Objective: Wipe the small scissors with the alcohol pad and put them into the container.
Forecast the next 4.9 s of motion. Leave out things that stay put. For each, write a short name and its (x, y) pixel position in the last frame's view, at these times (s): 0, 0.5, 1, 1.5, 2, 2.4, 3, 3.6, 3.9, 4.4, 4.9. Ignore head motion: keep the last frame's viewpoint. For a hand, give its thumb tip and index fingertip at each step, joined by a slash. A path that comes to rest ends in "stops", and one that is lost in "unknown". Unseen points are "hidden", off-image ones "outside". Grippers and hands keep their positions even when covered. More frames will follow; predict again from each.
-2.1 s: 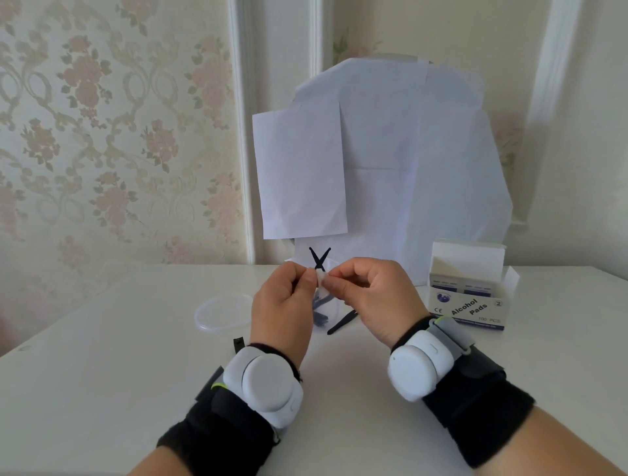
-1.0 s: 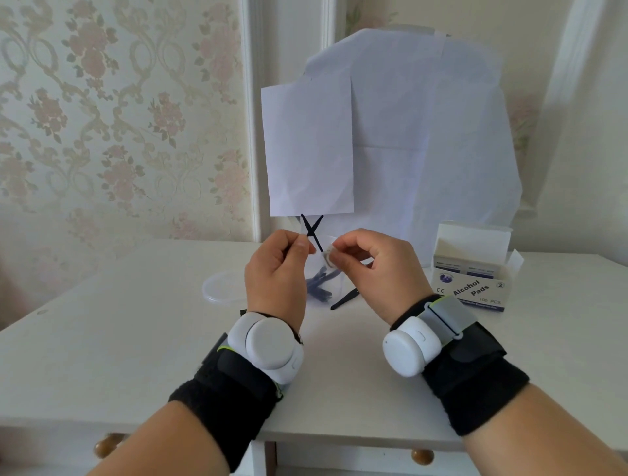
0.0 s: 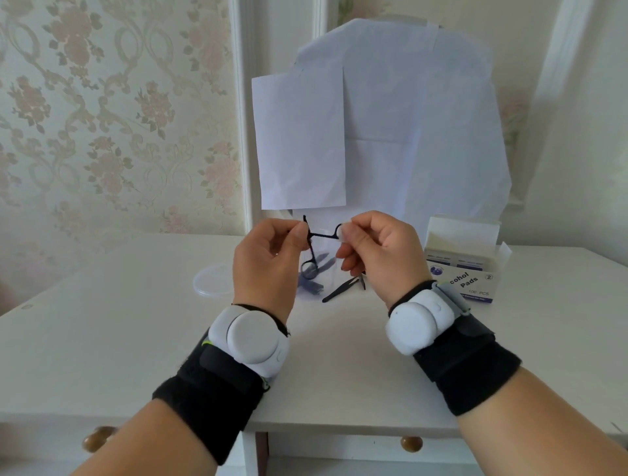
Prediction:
small black scissors: (314, 240) (338, 233) (326, 240) (325, 237) (308, 229) (315, 230) (308, 230) (313, 228) (319, 231) (327, 243) (324, 257)
white alcohol pad: (341, 232) (338, 229) (344, 226) (318, 251) (325, 250) (340, 240) (329, 249) (339, 239) (350, 227) (348, 220) (326, 238)
left hand: (300, 226)/(307, 230) (324, 242)/(327, 246) (308, 235)/(316, 242) (308, 237)/(318, 237) (291, 227)/(297, 233) (303, 232)/(308, 240) (292, 227)/(298, 237) (296, 229)/(304, 239) (309, 240)/(315, 245) (325, 247)/(331, 255) (315, 237)/(330, 235)
right hand: (348, 226)/(343, 236) (335, 226)/(330, 230) (350, 218)/(342, 226) (321, 241)/(316, 251) (326, 244)/(324, 255) (344, 229)/(342, 241) (333, 246)/(325, 250) (343, 230)/(340, 244) (352, 221)/(348, 232) (345, 222)/(342, 234) (327, 239)/(322, 244)

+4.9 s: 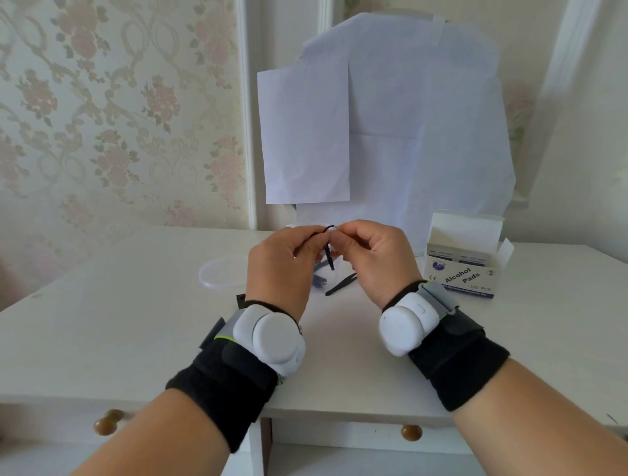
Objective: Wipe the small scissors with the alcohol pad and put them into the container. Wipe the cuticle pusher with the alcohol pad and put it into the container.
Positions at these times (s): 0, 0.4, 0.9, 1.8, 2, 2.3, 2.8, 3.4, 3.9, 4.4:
small black scissors: (328, 250) (261, 209) (256, 255) (299, 238) (305, 273) (305, 273) hidden hidden hidden hidden
white alcohol pad: (331, 232) (346, 224) (355, 215) (328, 230) (359, 224) (351, 229) hidden hidden (294, 263) (300, 258)
flat black cuticle pusher: hidden hidden hidden hidden hidden (245, 312) (245, 312) (264, 294) (268, 248) (278, 252)
left hand: (320, 231)/(334, 229) (243, 200)/(252, 199) (242, 236)/(252, 244) (287, 223)/(296, 221) (283, 225)/(286, 215) (236, 225)/(251, 221) (238, 253)/(254, 254) (211, 256)/(228, 243) (274, 240)/(287, 241) (281, 242)/(293, 243)
right hand: (331, 233)/(326, 238) (352, 216)/(343, 228) (358, 215)/(350, 228) (341, 227)/(338, 244) (365, 218)/(356, 233) (359, 226)/(345, 219) (234, 302)/(258, 294) (273, 292)/(282, 298) (275, 255)/(280, 262) (290, 255)/(289, 254)

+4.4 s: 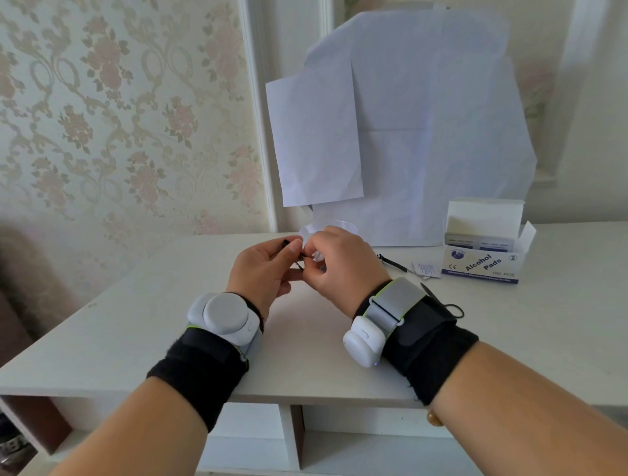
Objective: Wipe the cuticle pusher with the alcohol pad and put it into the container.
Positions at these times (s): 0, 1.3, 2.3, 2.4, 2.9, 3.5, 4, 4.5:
white alcohol pad: (317, 256) (312, 242) (305, 237) (309, 239) (325, 222) (301, 236) (315, 228) (341, 212)
flat black cuticle pusher: (296, 252) (261, 253) (276, 251) (277, 252) (297, 253) (304, 261) (317, 247) (327, 247)
left hand: (298, 242)/(310, 243) (266, 249)/(278, 242) (300, 254)/(301, 261) (302, 255)/(302, 263) (303, 249)/(320, 258) (313, 257)/(320, 277) (314, 255)/(326, 271) (316, 259)/(324, 280)
right hand: (308, 254)/(307, 253) (318, 244)/(304, 238) (307, 239)/(310, 239) (319, 235)/(317, 241) (337, 222)/(337, 223) (302, 239)/(300, 238) (323, 225)/(309, 237) (348, 206)/(332, 217)

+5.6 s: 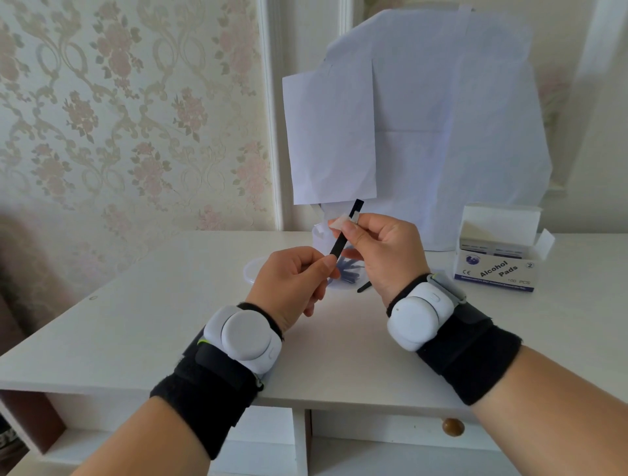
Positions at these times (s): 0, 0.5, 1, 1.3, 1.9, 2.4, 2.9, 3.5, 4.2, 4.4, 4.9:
white alcohol pad: (342, 223) (334, 221) (358, 212) (358, 209) (332, 229) (327, 234) (320, 238) (312, 242) (312, 252) (311, 255) (310, 261)
flat black cuticle pusher: (341, 242) (338, 240) (344, 246) (346, 246) (328, 231) (337, 229) (302, 239) (312, 242) (307, 240) (311, 240) (301, 251)
left hand: (330, 256)/(336, 278) (327, 257)/(333, 278) (333, 261)/(339, 282) (333, 263)/(337, 283) (321, 248)/(326, 269) (325, 251)/(338, 267) (312, 235)/(324, 219) (305, 229)/(309, 254) (310, 237)/(321, 230) (316, 239)/(326, 231) (289, 237)/(306, 231)
right hand: (346, 221)/(336, 224) (348, 217)/(330, 222) (359, 209)/(353, 214) (365, 202)/(353, 216) (342, 226)/(330, 226) (329, 227)/(322, 247) (316, 241)/(317, 270) (312, 245)/(327, 261) (311, 254)/(311, 272) (314, 250)/(314, 271) (309, 260)/(311, 278)

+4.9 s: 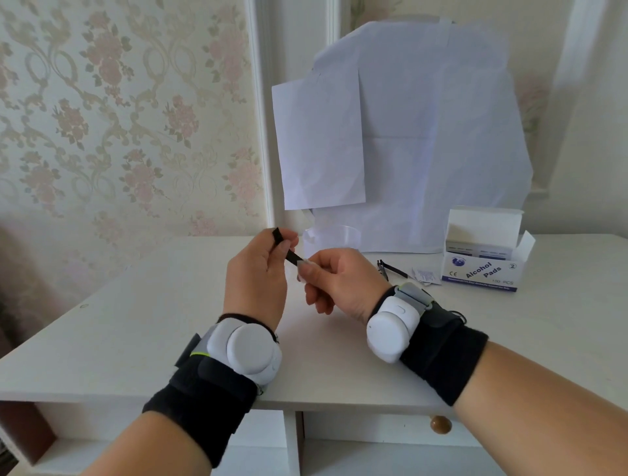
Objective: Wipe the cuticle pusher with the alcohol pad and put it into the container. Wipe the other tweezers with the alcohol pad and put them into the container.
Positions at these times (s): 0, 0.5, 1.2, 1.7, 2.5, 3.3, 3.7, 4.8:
white alcohol pad: (300, 266) hidden hidden hidden hidden hidden hidden (352, 239)
flat black cuticle pusher: (291, 256) (329, 247) (330, 200) hidden hidden hidden hidden hidden
black tweezers: (360, 286) (360, 286) (360, 286) (360, 286) (360, 286) (366, 248) (344, 232) (339, 239)
left hand: (280, 242)/(296, 236) (299, 268)/(322, 231) (332, 189)/(327, 194) (348, 229)/(338, 236) (348, 253)/(342, 259) (343, 257)/(346, 240) (341, 229)/(335, 219) (342, 240)/(345, 243)
right hand: (299, 265)/(301, 283) (336, 231)/(328, 264) (397, 205)/(371, 233) (400, 208)/(373, 233) (388, 233)/(370, 234) (372, 256)/(381, 267) (351, 230)/(352, 236) (361, 229)/(358, 233)

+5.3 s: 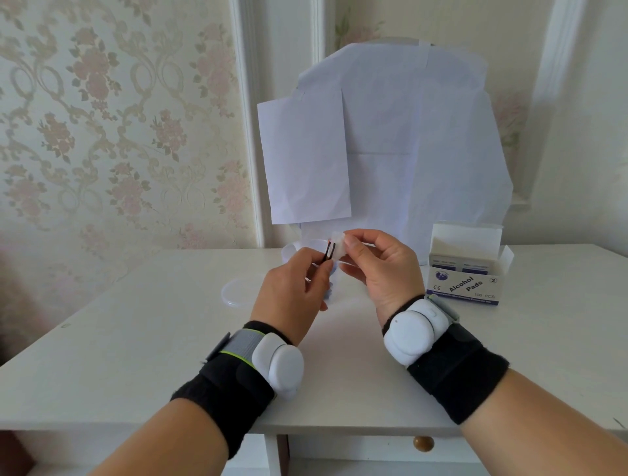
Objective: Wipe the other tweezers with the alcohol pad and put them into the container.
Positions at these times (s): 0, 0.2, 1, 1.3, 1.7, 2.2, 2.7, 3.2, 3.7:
white alcohol pad: (338, 244) (331, 247) (345, 246) (331, 255) (339, 250) (335, 255) (329, 252) (328, 252) (335, 259)
black tweezers: (327, 256) (327, 256) (343, 256) (336, 251) (341, 250) (334, 244) (333, 247) (328, 250) (342, 246)
left hand: (328, 261)/(328, 269) (329, 261)/(327, 269) (336, 273)/(331, 280) (332, 266)/(332, 275) (336, 271)/(335, 279) (328, 270)/(320, 290) (324, 273)/(319, 292) (319, 275)/(310, 291) (330, 266)/(329, 276)
right hand: (347, 239)/(344, 238) (336, 246)/(332, 242) (353, 239)/(342, 246) (337, 251)/(326, 254) (345, 247)/(332, 250) (349, 248)/(328, 245) (340, 252)/(323, 254) (334, 253)/(326, 250) (341, 258)/(329, 258)

